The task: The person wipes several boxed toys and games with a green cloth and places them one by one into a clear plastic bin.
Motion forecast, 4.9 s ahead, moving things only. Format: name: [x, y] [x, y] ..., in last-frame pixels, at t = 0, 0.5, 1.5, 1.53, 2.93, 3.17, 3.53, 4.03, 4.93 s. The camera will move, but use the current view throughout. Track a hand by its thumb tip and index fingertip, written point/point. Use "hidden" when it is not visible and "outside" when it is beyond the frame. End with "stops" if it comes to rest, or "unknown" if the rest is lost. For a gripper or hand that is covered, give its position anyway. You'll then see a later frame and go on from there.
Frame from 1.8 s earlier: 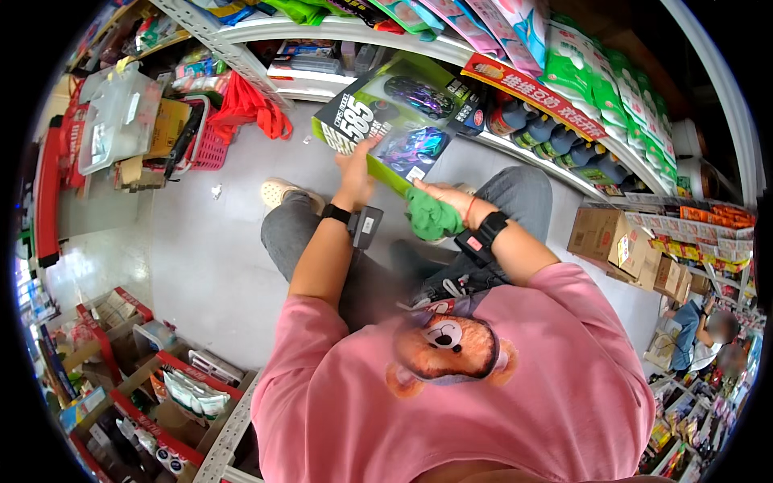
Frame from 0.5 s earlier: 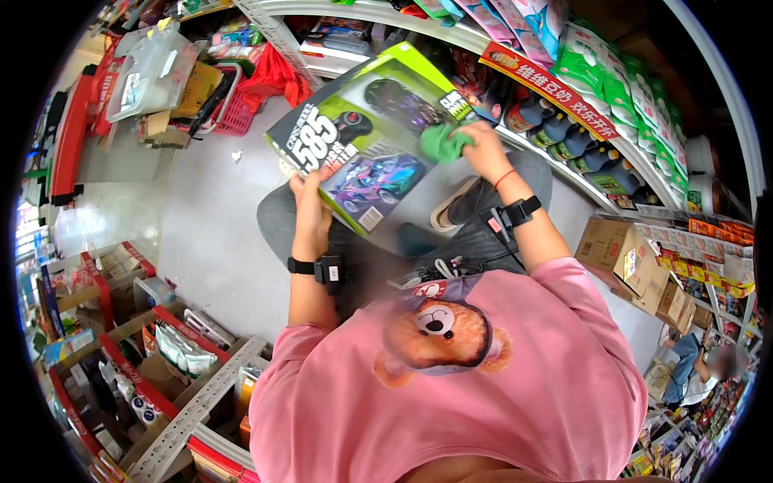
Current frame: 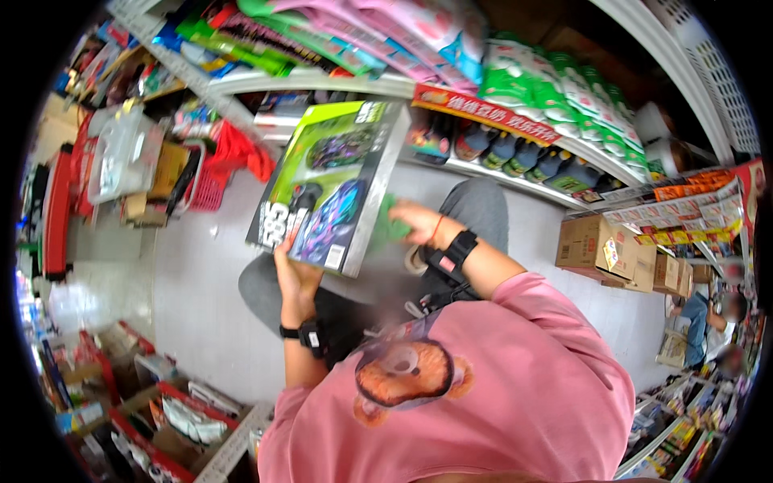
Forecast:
green cloth: [389, 222] [433, 216] [532, 217] [536, 212] [408, 190] [422, 193] [437, 178] [433, 181] [408, 233]
green and black remote-control car box: [329, 184] [338, 206] [530, 114] [535, 110] [564, 80] stops
dark box with red transforming robot car: [429, 135] [429, 135] [429, 135] [429, 135] [429, 135] [429, 135] [429, 135] [381, 125] [370, 152]
left hand: [286, 241]/[303, 224] [261, 271]/[278, 253] [478, 115]/[475, 104] [488, 113]/[484, 103] [341, 189]/[343, 187] [335, 194]/[337, 193] [339, 194]/[342, 193] [342, 190]/[345, 189] [382, 172]/[388, 178]
right hand: [387, 221]/[375, 212] [426, 201]/[418, 195] [550, 190]/[534, 169] [553, 186]/[538, 166] [411, 157]/[400, 172] [429, 169]/[429, 177] [456, 149]/[433, 165] [448, 147]/[426, 168] [412, 194]/[394, 218]

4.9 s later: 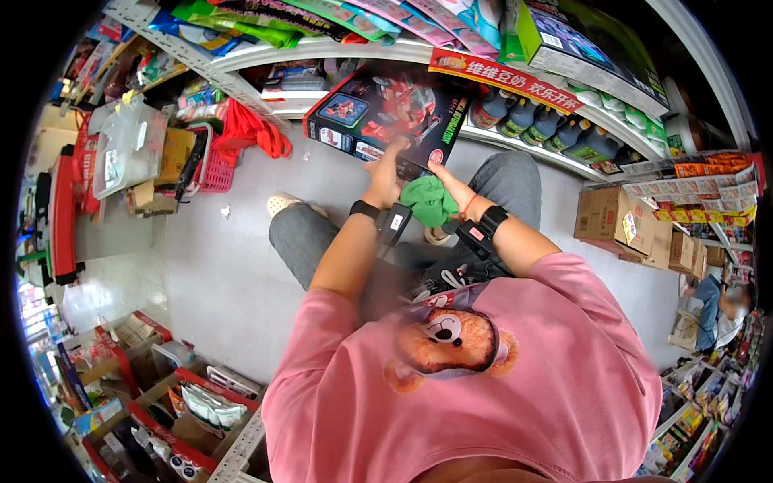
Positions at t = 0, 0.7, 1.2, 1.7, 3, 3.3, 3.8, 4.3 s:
green cloth: [429, 200] [463, 145] [329, 112] [428, 135] [432, 215] [433, 219] [463, 198] [446, 195]
dark box with red transforming robot car: [389, 116] [356, 157] [366, 175] [335, 177] [370, 137] [381, 130] [399, 116] [408, 115]
left hand: [400, 138]/[406, 144] [327, 199]/[321, 190] [340, 231]/[318, 218] [310, 231]/[298, 222] [358, 177]/[347, 175] [373, 163]/[364, 168] [420, 157]/[417, 156] [424, 155]/[429, 155]
right hand: [431, 160]/[413, 185] [477, 117]/[458, 126] [343, 140]/[327, 113] [429, 146]/[415, 130] [434, 170]/[418, 195] [424, 178]/[413, 196] [457, 167]/[450, 175] [463, 163]/[453, 186]

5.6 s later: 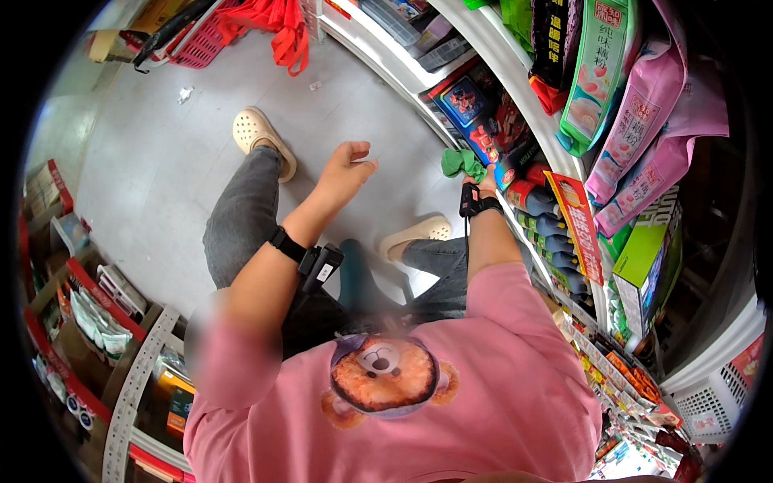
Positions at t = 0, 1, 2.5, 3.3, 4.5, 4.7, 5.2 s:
green cloth: [461, 164] [553, 250] [467, 354] [463, 331] [458, 185] [478, 177] [408, 105]
green and black remote-control car box: [650, 256] [650, 256] [564, 288] [431, 299] [490, 121] [498, 125] [496, 135]
dark box with red transforming robot car: [486, 123] [554, 291] [554, 291] [554, 291] [554, 291] [554, 291] hidden
left hand: [374, 162]/[367, 148] [425, 203]/[427, 192] [340, 271]/[377, 209] [332, 261]/[349, 237] [371, 142]/[364, 128] [373, 142]/[365, 127] [354, 137]/[345, 125]
right hand: [493, 160]/[476, 160] [610, 270]/[588, 244] [471, 345]/[501, 296] [483, 293]/[454, 289] [503, 169]/[476, 167] [513, 171]/[491, 163] [414, 87]/[431, 65]

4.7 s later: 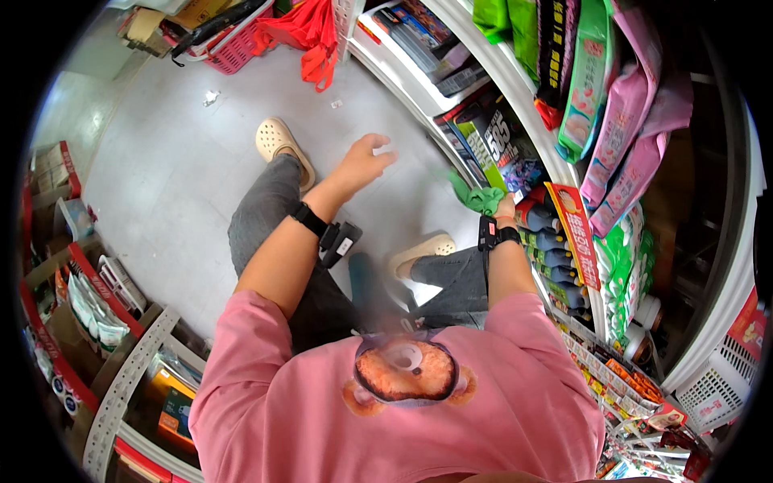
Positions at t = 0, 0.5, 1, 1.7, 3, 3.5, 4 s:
green cloth: [479, 197] [420, 126] [416, 139] [415, 168] [449, 191] [450, 189] [444, 186]
clear plastic bin of boxed toys: [423, 51] [423, 51] [408, 48] [392, 66] [398, 77] [391, 71] [383, 74]
left hand: [395, 154]/[386, 142] [380, 148]/[369, 139] [386, 143]/[371, 131] [378, 131]/[363, 117] [345, 117]/[346, 113] [390, 105]/[360, 103] [363, 118]/[343, 115]
right hand: [511, 190]/[491, 183] [426, 110]/[442, 91] [419, 113]/[427, 102] [413, 139]/[421, 116] [464, 171]/[466, 154] [453, 175]/[452, 166] [449, 169]/[445, 163]

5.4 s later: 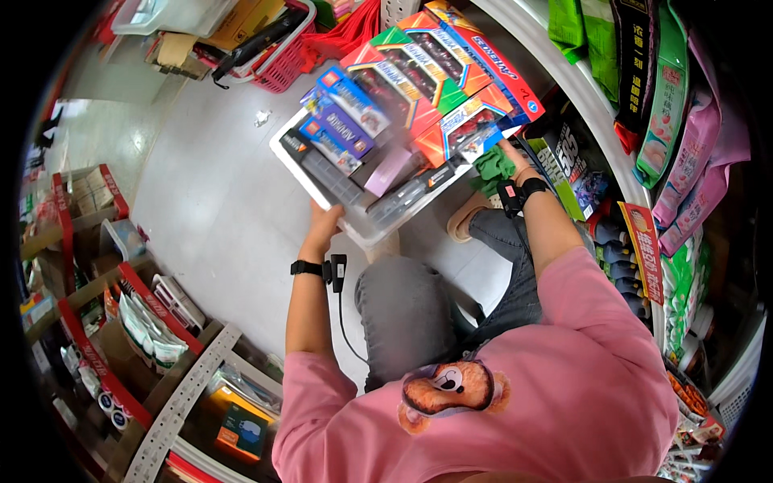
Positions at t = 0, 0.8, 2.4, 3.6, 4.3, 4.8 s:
green cloth: [493, 169] [433, 207] [448, 186] [520, 273] [519, 195] [477, 239]
clear plastic bin of boxed toys: [393, 139] [328, 180] [318, 198] stops
blue and red building-block box: [489, 66] [489, 66] [392, 117] [424, 93] [465, 207] [434, 186]
left hand: [344, 209]/[329, 190] [290, 245]/[283, 236] [367, 196]/[364, 176] [388, 303]/[361, 249] [446, 320]/[426, 292] [416, 301]/[404, 271]
right hand: [493, 135]/[481, 146] [423, 169]/[419, 182] [433, 162]/[450, 143] [539, 230]/[507, 221] [500, 226]/[542, 174] [500, 251]/[488, 246]

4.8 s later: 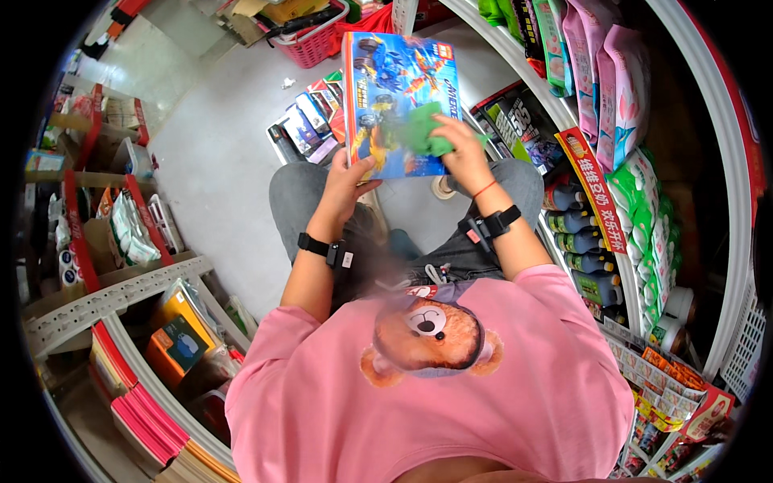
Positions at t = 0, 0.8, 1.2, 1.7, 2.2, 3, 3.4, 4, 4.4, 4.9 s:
green cloth: [425, 129] [461, 125] [477, 123] [410, 143] [472, 99] [466, 145] [478, 129] [425, 104] [407, 111] [383, 124]
blue and red building-block box: [401, 105] [423, 122] [411, 137] [389, 119] [398, 132] [395, 150] [422, 110] [394, 82] [384, 82] [380, 83]
left hand: [371, 158]/[367, 148] [399, 182]/[411, 139] [384, 156]/[370, 128] [347, 139]/[340, 123] [345, 142]/[340, 123] [366, 158]/[367, 120] [339, 106]/[323, 89] [362, 98]/[346, 90] [366, 100]/[353, 92] [358, 99]/[345, 93]
right hand: [444, 145]/[434, 134] [469, 116]/[452, 115] [485, 107]/[485, 99] [405, 173]/[390, 160] [461, 105]/[475, 89] [460, 162]/[456, 133] [463, 128]/[471, 111] [412, 95]/[431, 89] [399, 107]/[416, 100] [383, 116]/[386, 106]

